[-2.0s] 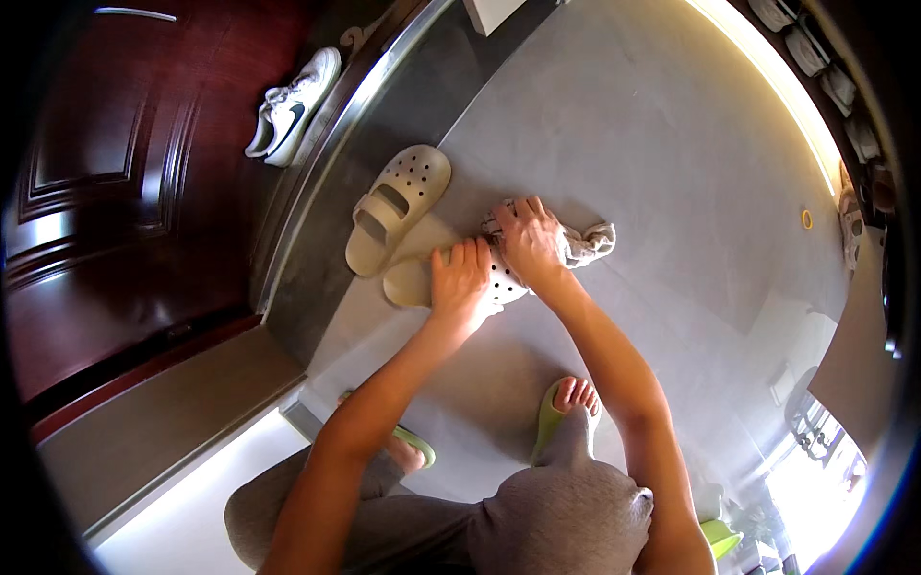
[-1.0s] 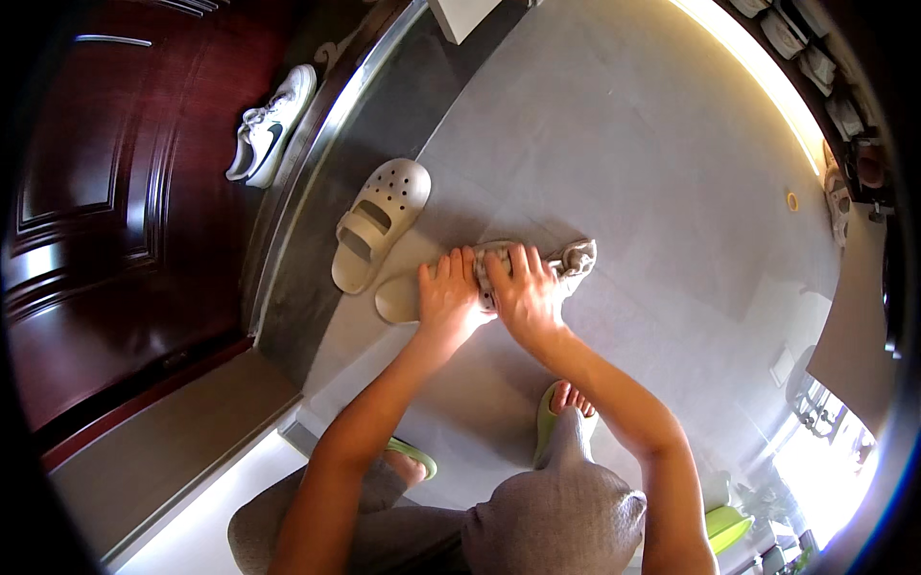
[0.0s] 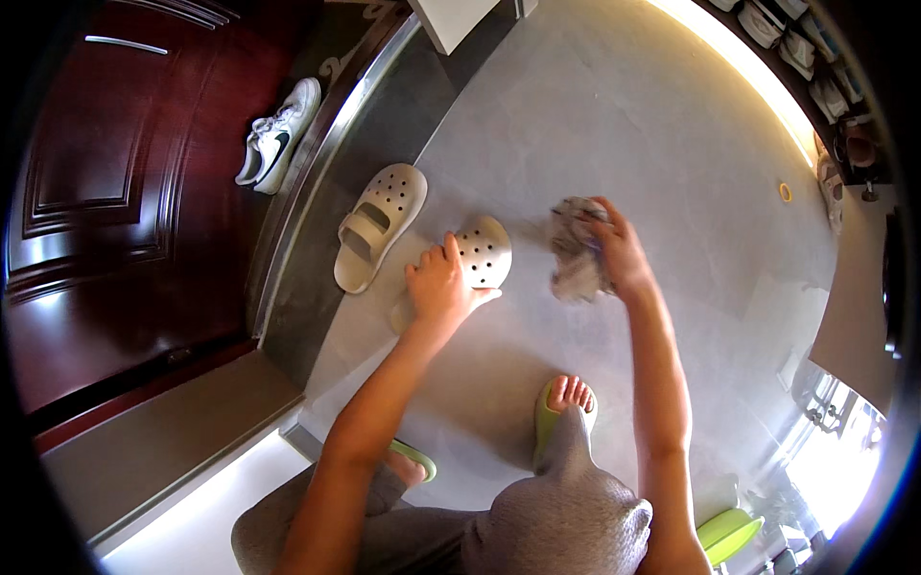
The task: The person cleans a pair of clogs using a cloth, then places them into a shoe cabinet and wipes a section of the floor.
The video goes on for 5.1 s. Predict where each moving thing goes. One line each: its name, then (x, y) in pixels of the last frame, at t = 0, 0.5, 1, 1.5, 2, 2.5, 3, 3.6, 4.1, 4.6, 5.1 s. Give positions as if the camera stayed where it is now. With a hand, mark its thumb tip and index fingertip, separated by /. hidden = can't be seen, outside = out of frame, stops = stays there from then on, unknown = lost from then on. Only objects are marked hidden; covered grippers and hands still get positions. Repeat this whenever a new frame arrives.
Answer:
beige clog: (459, 273) (470, 269) (469, 264) (470, 263) (471, 264) (467, 265) (468, 263) (476, 262) (471, 263) (470, 262) (461, 252)
gray patterned cloth: (578, 249) (584, 257) (550, 268) (544, 251) (544, 248) (545, 266) (546, 270) (554, 254) (550, 257) (545, 245) (567, 256)
left hand: (489, 291)/(449, 234) (495, 270)/(445, 211) (492, 283)/(451, 215) (490, 284)/(457, 214) (490, 283)/(452, 211) (483, 281)/(453, 210) (485, 280)/(448, 211) (493, 281)/(456, 207) (490, 282)/(453, 211) (494, 278)/(450, 211) (471, 253)/(443, 190)
right hand: (585, 212)/(575, 200) (555, 255)/(557, 222) (503, 230)/(500, 198) (497, 227)/(494, 197) (498, 225)/(496, 193) (501, 268)/(500, 238) (501, 272)/(499, 244) (505, 227)/(506, 198) (506, 237)/(507, 208) (501, 230)/(501, 203) (543, 306)/(545, 268)

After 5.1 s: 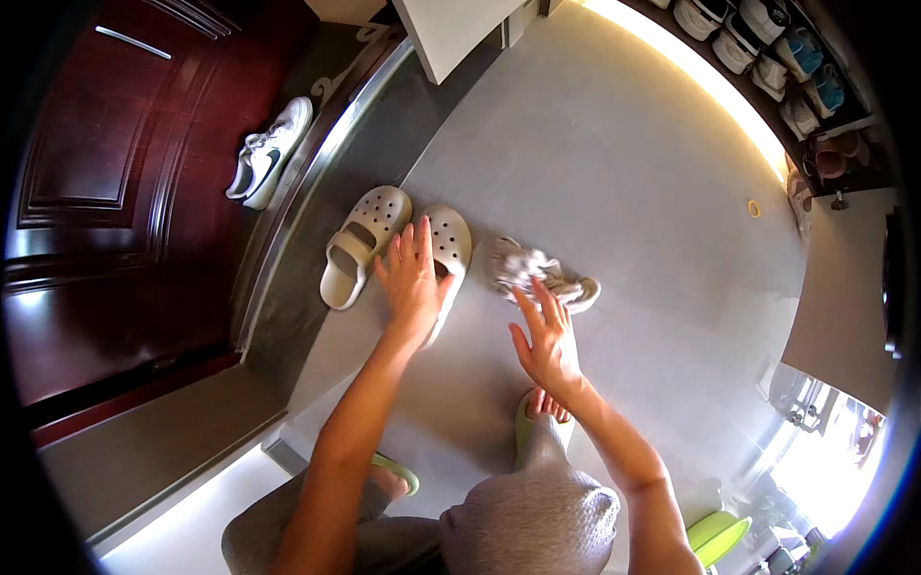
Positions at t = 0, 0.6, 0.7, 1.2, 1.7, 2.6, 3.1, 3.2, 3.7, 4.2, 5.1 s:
beige clog: (439, 272) (432, 274) (432, 274) (432, 274) (432, 274) (436, 267) (428, 273) (433, 274) (441, 260) (456, 264) (450, 265)
gray patterned cloth: (540, 275) (520, 279) (537, 286) (559, 306) (517, 250) (486, 255) (460, 264) (438, 255) (504, 291) (505, 257) (499, 233)
left hand: (448, 273)/(422, 213) (473, 266)/(476, 245) (475, 268)/(476, 248) (547, 310)/(546, 280) (442, 286)/(399, 244) (463, 305)/(409, 255) (408, 289)/(417, 279) (392, 276)/(425, 269) (460, 296)/(436, 275) (456, 281)/(460, 276) (447, 286)/(451, 287)
right hand: (517, 323)/(518, 286) (531, 272)/(540, 264) (566, 285)/(563, 286) (559, 297)/(572, 260) (518, 268)/(529, 231) (479, 264)/(474, 228) (469, 282)/(454, 240) (432, 275)/(410, 240) (510, 312)/(508, 267) (505, 279)/(478, 252) (481, 245)/(466, 223)

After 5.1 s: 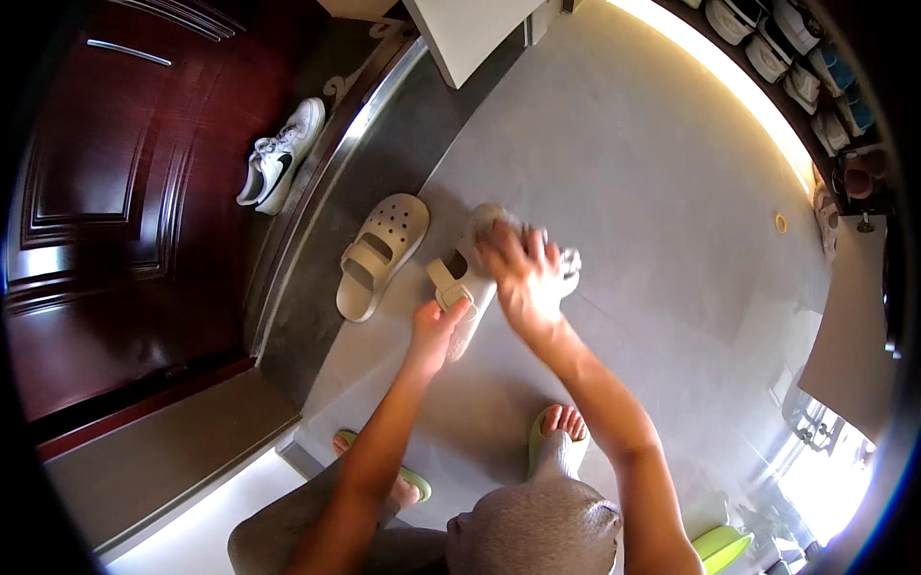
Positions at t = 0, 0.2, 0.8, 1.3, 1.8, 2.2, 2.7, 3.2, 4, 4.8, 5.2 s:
beige clog: (469, 279) (473, 281) (462, 271) (459, 268) (471, 272) (468, 270) (467, 272) (471, 267) (506, 270) (483, 306) (475, 309)
gray patterned cloth: (521, 247) (516, 264) (487, 324) (490, 310) (491, 343) (490, 338) (482, 336) (487, 332) (578, 284) (550, 267) (549, 275)
left hand: (466, 298)/(469, 298) (471, 296)/(474, 299) (449, 285)/(458, 286) (443, 280)/(454, 283) (463, 281)/(473, 289) (459, 278)/(469, 286) (457, 281)/(467, 290) (464, 281)/(474, 289) (464, 240)/(485, 255) (503, 312)/(510, 302) (494, 319)/(503, 306)
right hand: (502, 259)/(486, 236) (497, 270)/(481, 244) (486, 349)/(466, 320) (476, 337)/(459, 317) (488, 362)/(467, 350) (492, 347)/(470, 338) (487, 343)/(470, 335) (486, 342)/(469, 332) (594, 288)/(583, 258) (551, 290)/(538, 257) (540, 290)/(526, 265)

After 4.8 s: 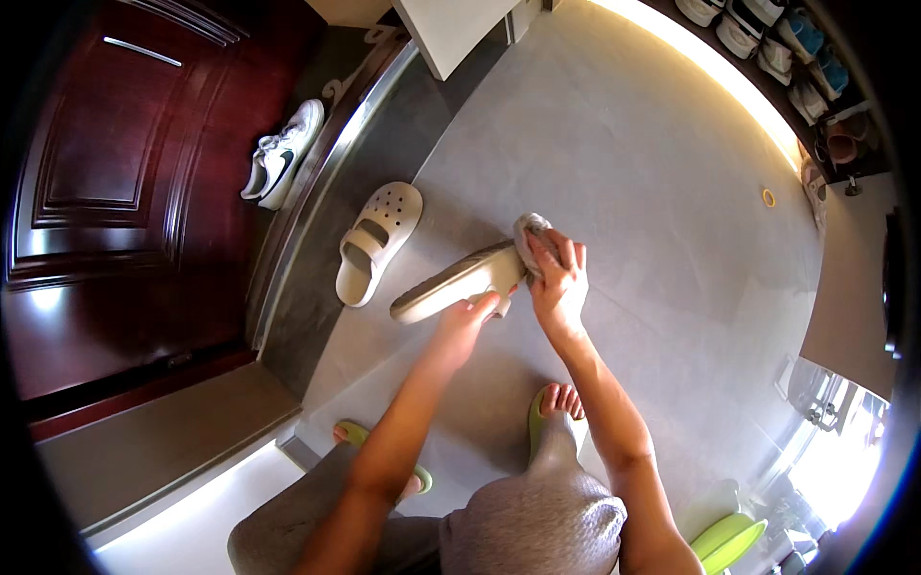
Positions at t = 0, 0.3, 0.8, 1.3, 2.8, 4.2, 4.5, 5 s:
beige clog: (472, 283) (465, 287) (457, 281) (463, 269) (452, 303) (451, 295) (441, 304) (448, 298)
gray patterned cloth: (534, 241) (534, 250) (512, 238) (541, 217) (456, 287) (474, 222) (458, 253) (465, 237)
left hand: (492, 289)/(500, 281) (484, 297)/(493, 287) (480, 285)/(488, 274) (476, 278)/(484, 266) (451, 304)/(441, 278) (449, 294)/(441, 273) (441, 287)/(435, 271) (449, 275)/(435, 255)
right hand: (537, 264)/(521, 232) (526, 265)/(511, 240) (505, 258)/(489, 227) (527, 226)/(514, 197) (457, 293)/(433, 271) (447, 231)/(439, 213) (434, 257)/(425, 241) (483, 234)/(453, 219)

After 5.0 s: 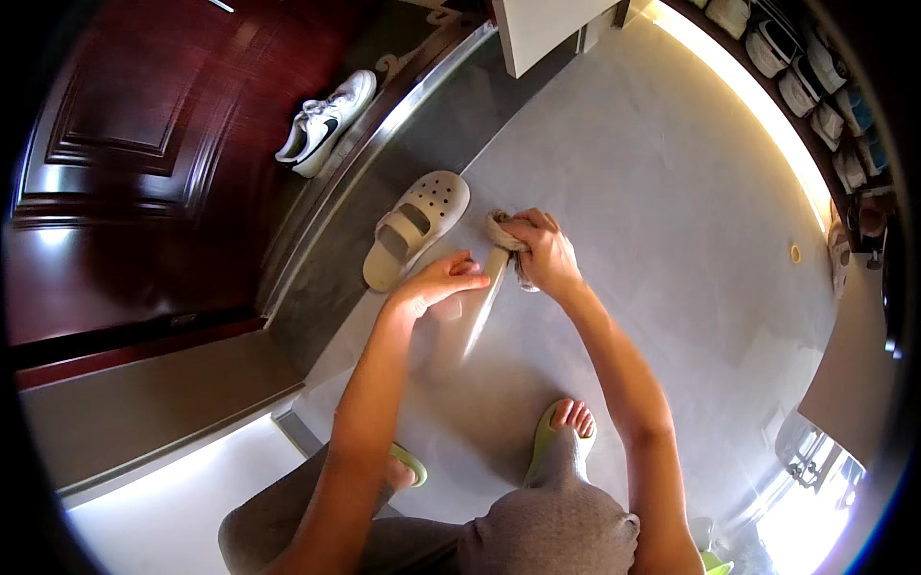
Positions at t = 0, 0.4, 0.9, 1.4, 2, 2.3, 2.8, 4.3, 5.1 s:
beige clog: (478, 298) (495, 297) (488, 296) (486, 287) (491, 240) (513, 211) (504, 204) stops
beige clog: (414, 229) (414, 229) (414, 229) (414, 229) (414, 229) (414, 229) (414, 224) (403, 262) (398, 260)
gray patterned cloth: (511, 241) (517, 258) (510, 268) (502, 252) (575, 224) (603, 253) (562, 333) (489, 297) (421, 255)
left hand: (489, 277)/(473, 254) (502, 304)/(490, 238) (475, 269)/(464, 250) (483, 261)/(474, 246) (444, 240)/(424, 232) (456, 281)/(447, 277) (409, 255)/(393, 271) (427, 288)/(417, 267) (379, 264)/(404, 251)
right hand: (529, 242)/(503, 222) (525, 280)/(500, 257) (510, 298)/(489, 258) (502, 282)/(479, 249) (587, 234)/(576, 198) (618, 249)/(617, 218) (573, 320)/(571, 291) (486, 293)/(515, 269) (416, 286)/(419, 239)

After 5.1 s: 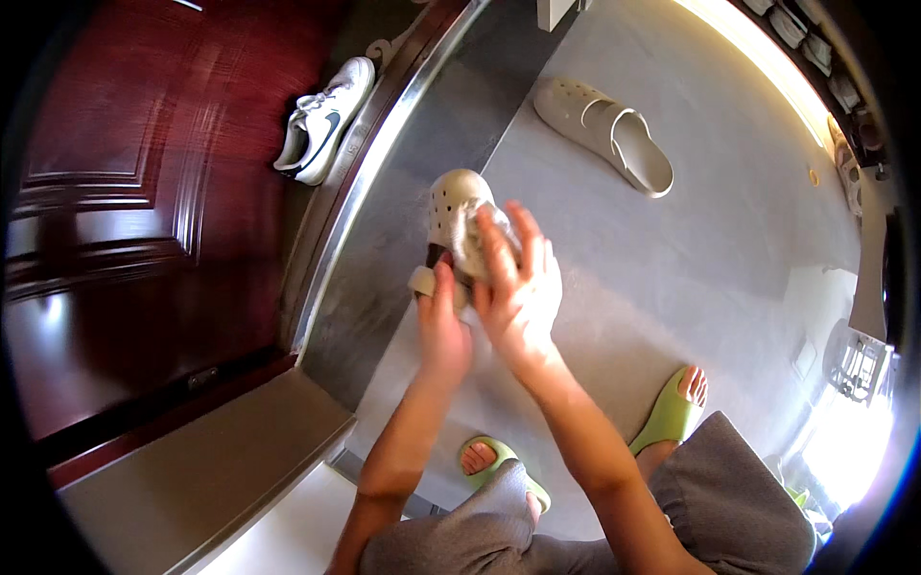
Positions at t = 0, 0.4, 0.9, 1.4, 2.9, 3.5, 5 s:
beige clog: (453, 252) (420, 288) (361, 308) (368, 332) (369, 247) (355, 259) (515, 309)
gray patterned cloth: (482, 240) (457, 272) (398, 351) (404, 347) (380, 310) (397, 222) (611, 198)
left hand: (429, 262)/(450, 242) (380, 295)/(413, 265) (322, 310)/(364, 276) (336, 329)/(371, 289) (292, 249)/(367, 199) (307, 269)/(342, 208) (527, 290)/(522, 287)
right hand: (480, 278)/(480, 220) (449, 293)/(424, 240) (411, 363)/(374, 333) (417, 350)/(377, 313) (409, 329)/(363, 290) (419, 234)/(350, 184) (601, 240)/(614, 181)

